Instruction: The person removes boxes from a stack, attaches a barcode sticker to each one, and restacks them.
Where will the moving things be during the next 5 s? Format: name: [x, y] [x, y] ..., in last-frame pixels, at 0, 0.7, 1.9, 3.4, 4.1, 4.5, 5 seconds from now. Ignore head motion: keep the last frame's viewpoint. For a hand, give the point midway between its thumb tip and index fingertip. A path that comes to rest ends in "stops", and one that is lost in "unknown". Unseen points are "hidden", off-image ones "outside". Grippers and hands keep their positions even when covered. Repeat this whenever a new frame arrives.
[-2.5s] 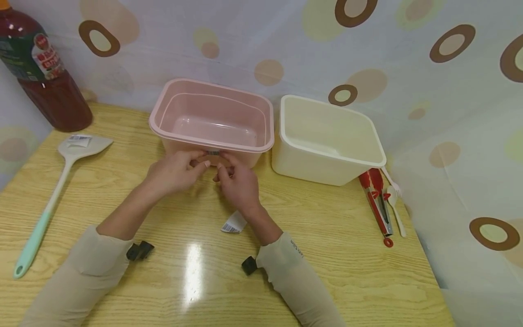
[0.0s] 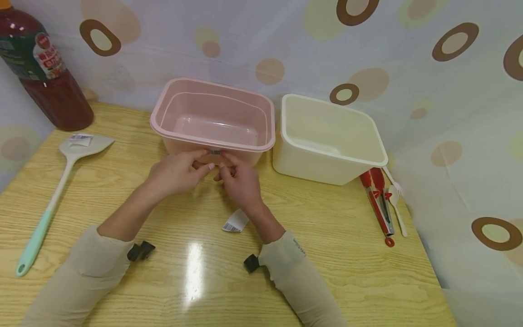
white barcode sticker: [230, 227] [230, 227] [230, 227] [244, 180] [247, 179] [246, 182] [249, 183]
translucent sticker backing paper: [236, 221] [236, 221] [236, 221] [251, 184] [250, 184] [251, 192] [254, 190]
left hand: [221, 159] [220, 159] [225, 168] [247, 193] [247, 191] [249, 191] [254, 187]
right hand: [228, 158] [231, 157] [253, 189] [267, 183] [263, 178] [256, 185] [256, 186]

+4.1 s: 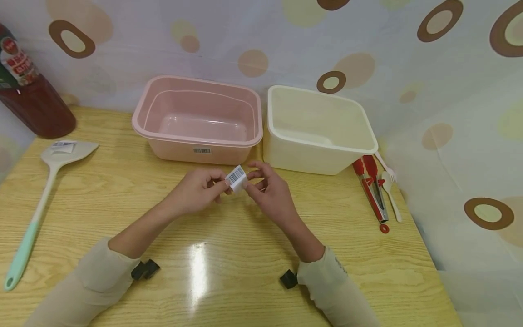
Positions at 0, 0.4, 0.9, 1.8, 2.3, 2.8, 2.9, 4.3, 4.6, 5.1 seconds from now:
white barcode sticker: [235, 175] [234, 179] [237, 179] [244, 177] [251, 172] [257, 166] [258, 165] [264, 171] [278, 172] [290, 172]
translucent sticker backing paper: [239, 181] [240, 189] [242, 187] [243, 188] [238, 189] [238, 209] [245, 210] stops
left hand: [236, 187] [238, 188] [242, 184] [245, 189] [237, 190] [234, 199] [235, 195] [264, 174] [276, 175] [290, 174]
right hand: [252, 173] [244, 181] [244, 182] [252, 179] [266, 172] [274, 166] [274, 166] [282, 171] [294, 168] [303, 170]

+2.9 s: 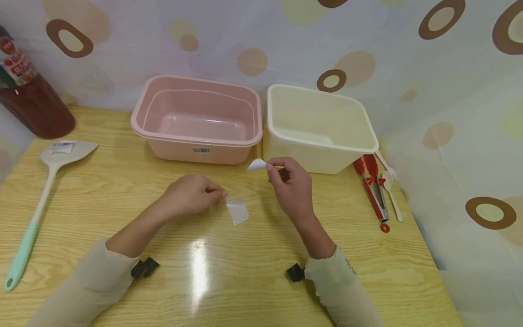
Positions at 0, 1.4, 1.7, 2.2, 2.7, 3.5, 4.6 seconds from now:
white barcode sticker: [257, 164] [263, 171] [277, 172] [290, 172] [304, 171] [312, 168] [320, 163]
left hand: [235, 194] [263, 174] [276, 175] [290, 173] [303, 173] [307, 174] [319, 170]
right hand: [273, 165] [281, 170] [294, 167] [303, 169] [315, 169] [324, 167] [329, 162]

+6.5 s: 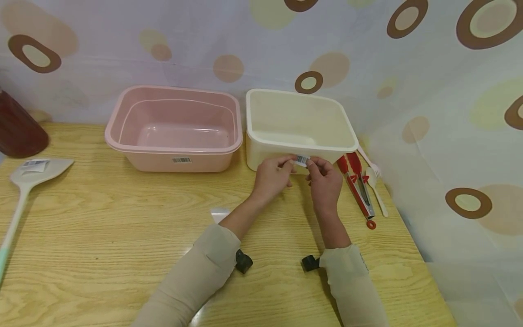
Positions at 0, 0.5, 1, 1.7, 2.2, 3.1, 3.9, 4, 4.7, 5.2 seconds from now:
right hand: [312, 160] [314, 160] [313, 161] [311, 159] [308, 160] [314, 160] [313, 163] [313, 163] [306, 164] [302, 163]

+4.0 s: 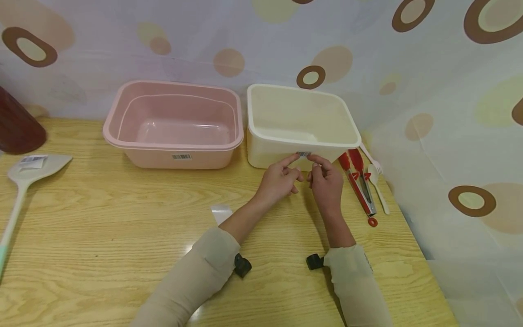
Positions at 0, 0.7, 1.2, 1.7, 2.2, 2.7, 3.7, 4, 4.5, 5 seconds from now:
right hand: [315, 160] [308, 161] [303, 160] [304, 159] [311, 158] stops

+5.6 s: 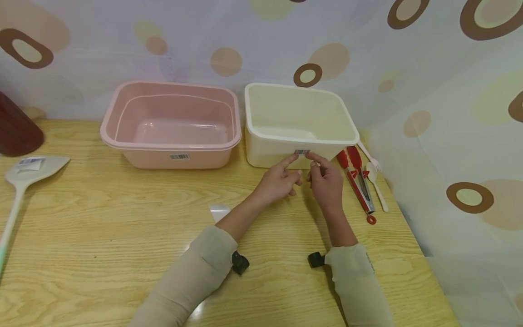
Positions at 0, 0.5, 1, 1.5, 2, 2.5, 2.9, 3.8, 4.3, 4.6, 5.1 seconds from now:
left hand: [304, 162] [304, 162] [303, 162] [304, 160] [304, 158] [302, 157] [302, 157] [303, 157] [302, 163] [300, 162] [278, 151]
right hand: [314, 158] [310, 159] [312, 158] [316, 155] [308, 156] [315, 155] [314, 155] [312, 158] [312, 159] [313, 159] [325, 154]

